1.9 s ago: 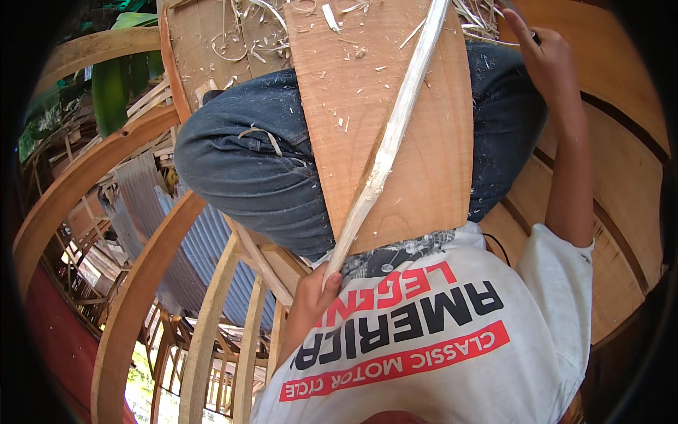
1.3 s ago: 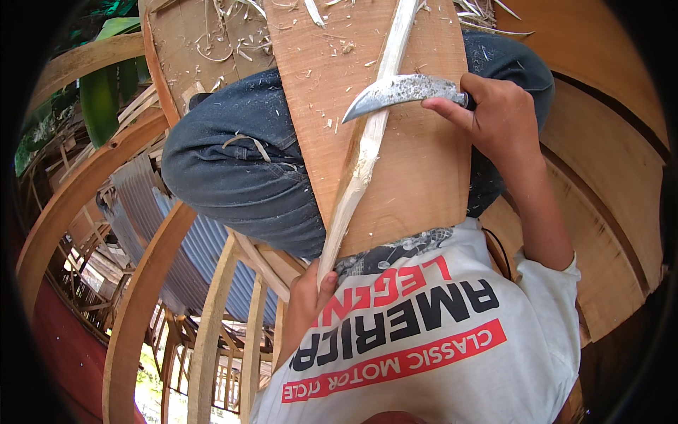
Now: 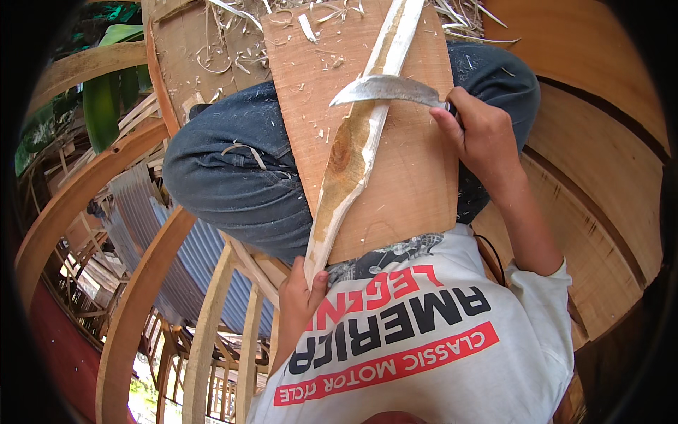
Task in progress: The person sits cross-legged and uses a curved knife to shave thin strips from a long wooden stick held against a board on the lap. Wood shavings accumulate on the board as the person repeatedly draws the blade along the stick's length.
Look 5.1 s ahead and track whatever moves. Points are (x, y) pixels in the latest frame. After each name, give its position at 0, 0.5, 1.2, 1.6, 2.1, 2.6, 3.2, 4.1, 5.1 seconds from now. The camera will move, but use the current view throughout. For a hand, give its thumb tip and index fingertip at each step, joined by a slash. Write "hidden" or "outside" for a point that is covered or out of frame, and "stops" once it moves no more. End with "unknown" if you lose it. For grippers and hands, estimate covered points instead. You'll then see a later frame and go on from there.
curved knife with dark handle: (403, 90) (410, 79) (401, 73) outside (375, 85) (373, 26) (446, 34) (383, 99) (341, 20)
long shaved wooden stick: (371, 104) (368, 107) (358, 102) (367, 105) (339, 96) (329, 89) (364, 95) (331, 91) (311, 80)
left hand: (323, 269)/(314, 269) (320, 271)/(319, 272) (319, 268)/(322, 266) (317, 269)/(324, 270) (308, 266)/(322, 280) (308, 260)/(322, 276) (320, 263)/(315, 263) (311, 245)/(305, 246) (314, 237)/(317, 242)
right hand: (427, 117)/(456, 118) (444, 97)/(472, 104) (424, 89)/(458, 89) (509, 10)/(518, 26) (400, 100)/(432, 92) (409, 27)/(436, 25) (471, 62)/(490, 80) (403, 113)/(449, 116) (357, 23)/(411, 17)

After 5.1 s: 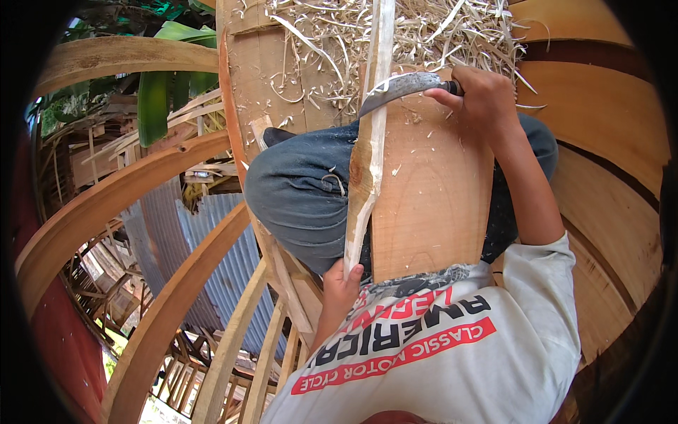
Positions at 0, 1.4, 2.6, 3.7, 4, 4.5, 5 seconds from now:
curved knife with dark handle: (415, 83) (417, 108) (408, 7) outside outside (364, 42) outside
long shaved wooden stick: (373, 125) (371, 115) (351, 104) (366, 92) (354, 91) (330, 100) (335, 94)
left hand: (359, 264)/(359, 270) (356, 262)/(351, 266) (352, 254)/(352, 270) (352, 251)/(353, 266) (348, 251)/(352, 271) (336, 251)/(348, 268) (339, 249)/(355, 267)
right hand: (429, 89)/(468, 89) (430, 122)/(470, 122) (413, 19)/(459, 33) outside outside/(475, 6) (405, 47)/(417, 50) outside

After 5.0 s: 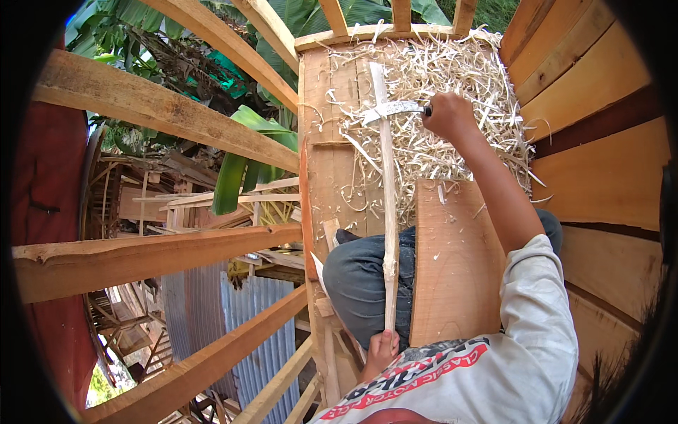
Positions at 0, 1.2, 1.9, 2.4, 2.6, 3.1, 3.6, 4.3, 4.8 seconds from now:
curved knife with dark handle: (402, 107) (439, 178) (417, 115) (407, 98) (408, 95) (456, 25) (475, 125) (465, 69) (447, 123)
long shaved wooden stick: (390, 207) (409, 208) (403, 204) (399, 202) (399, 202) (424, 201) (419, 199) (436, 201) (425, 206)
left hand: (384, 328)/(395, 346) (397, 330)/(394, 349) (401, 325)/(399, 343) (398, 323)/(399, 342) (397, 323)/(400, 341) (404, 324)/(401, 341) (405, 328)/(404, 341) stops
right hand: (429, 112)/(438, 112) (461, 182)/(476, 188) (444, 121)/(453, 118) (432, 104)/(442, 98) (433, 99)/(443, 93) (476, 46)/(483, 46) (472, 150)/(485, 161) (478, 83)/(485, 82) (472, 132)/(482, 133)

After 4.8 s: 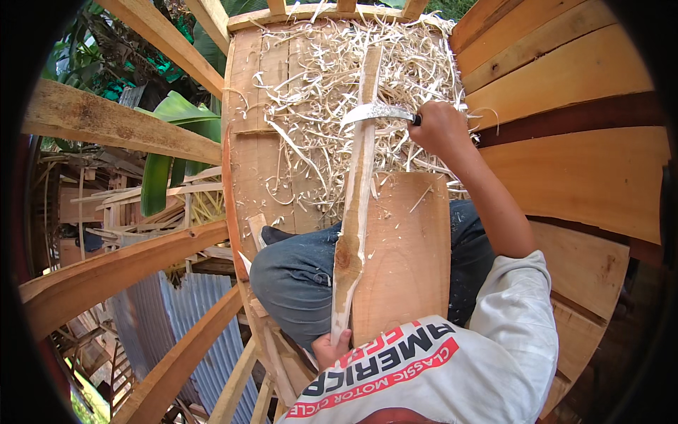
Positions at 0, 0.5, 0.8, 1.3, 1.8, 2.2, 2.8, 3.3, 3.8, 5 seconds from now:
curved knife with dark handle: (386, 111) (380, 69) (411, 49) (404, 125) (384, 90) (444, 48) (383, 112) (375, 81) (420, 51) (363, 65)
long shaved wooden stick: (358, 197) (356, 199) (374, 196) (365, 197) (357, 198) (367, 197) (354, 200) (351, 199) (365, 198) (336, 200)
right hand: (414, 122)/(425, 123) (407, 80)/(417, 77) (419, 69)/(429, 70) (414, 145)/(428, 149) (398, 97)/(414, 101) (441, 59)/(445, 80) (392, 118)/(427, 121) (379, 91)/(419, 100) (429, 68)/(449, 98) (368, 72)/(403, 86)

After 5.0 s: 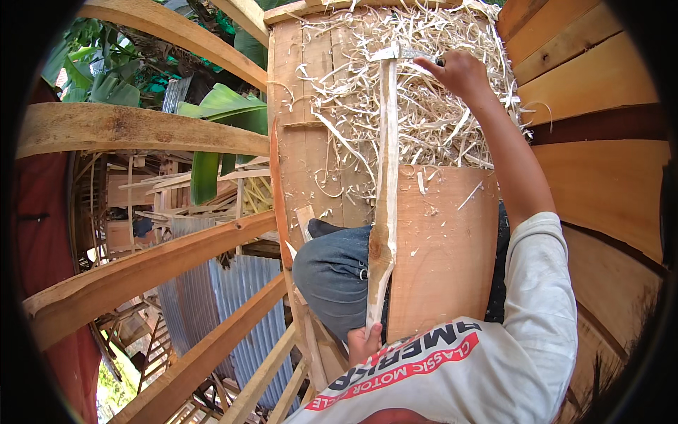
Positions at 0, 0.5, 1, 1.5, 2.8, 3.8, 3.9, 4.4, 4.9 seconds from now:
curved knife with dark handle: (409, 54) (482, 86) (421, 151) (449, 99) (408, 205) (403, 158) (414, 114) (404, 188) (449, 80)
long shaved wooden stick: (386, 193) (388, 188) (379, 188) (380, 190) (377, 205) (373, 207) (374, 206) (372, 199) (380, 197)
left hand: (378, 323)/(378, 342) (374, 328)/(373, 346) (364, 321)/(366, 342) (366, 321)/(368, 342) (369, 327)/(371, 349) (367, 325)/(374, 347) (368, 325)/(374, 346) (360, 326)/(367, 347) (369, 325)/(372, 346)
right hand: (415, 62)/(453, 76) (485, 102)/(497, 132) (434, 163)/(459, 163) (456, 113)/(478, 133) (419, 210)/(451, 193) (409, 166)/(447, 159) (424, 132)/(455, 144) (426, 194)/(439, 188) (467, 109)/(473, 119)

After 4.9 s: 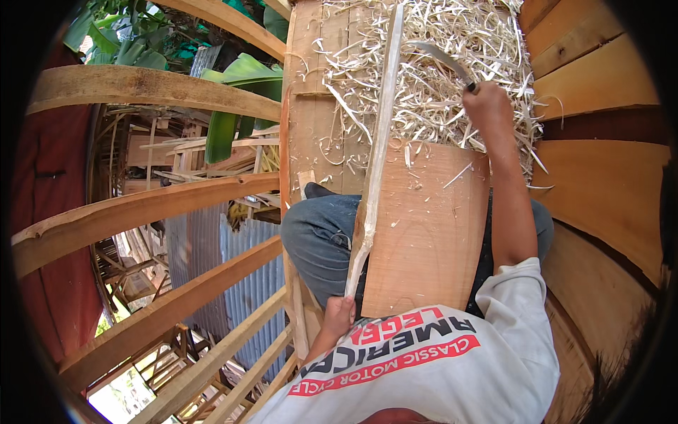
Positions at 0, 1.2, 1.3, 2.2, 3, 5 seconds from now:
curved knife with dark handle: (449, 63) (476, 47) (468, 47) (456, 94) (470, 88) (525, 117)
long shaved wooden stick: (376, 172) (410, 169) (399, 162) (343, 140) (424, 103) hidden
left hand: (350, 295)/(351, 317) (366, 295)/(364, 313) (362, 296)/(361, 313) (352, 287)/(348, 301) (376, 270)/(375, 258) unknown
right hand: (466, 91)/(473, 103) (478, 81)/(483, 87) (486, 70)/(496, 76) (466, 122)/(474, 130) (471, 117)/(479, 129) (512, 136)/(503, 155)

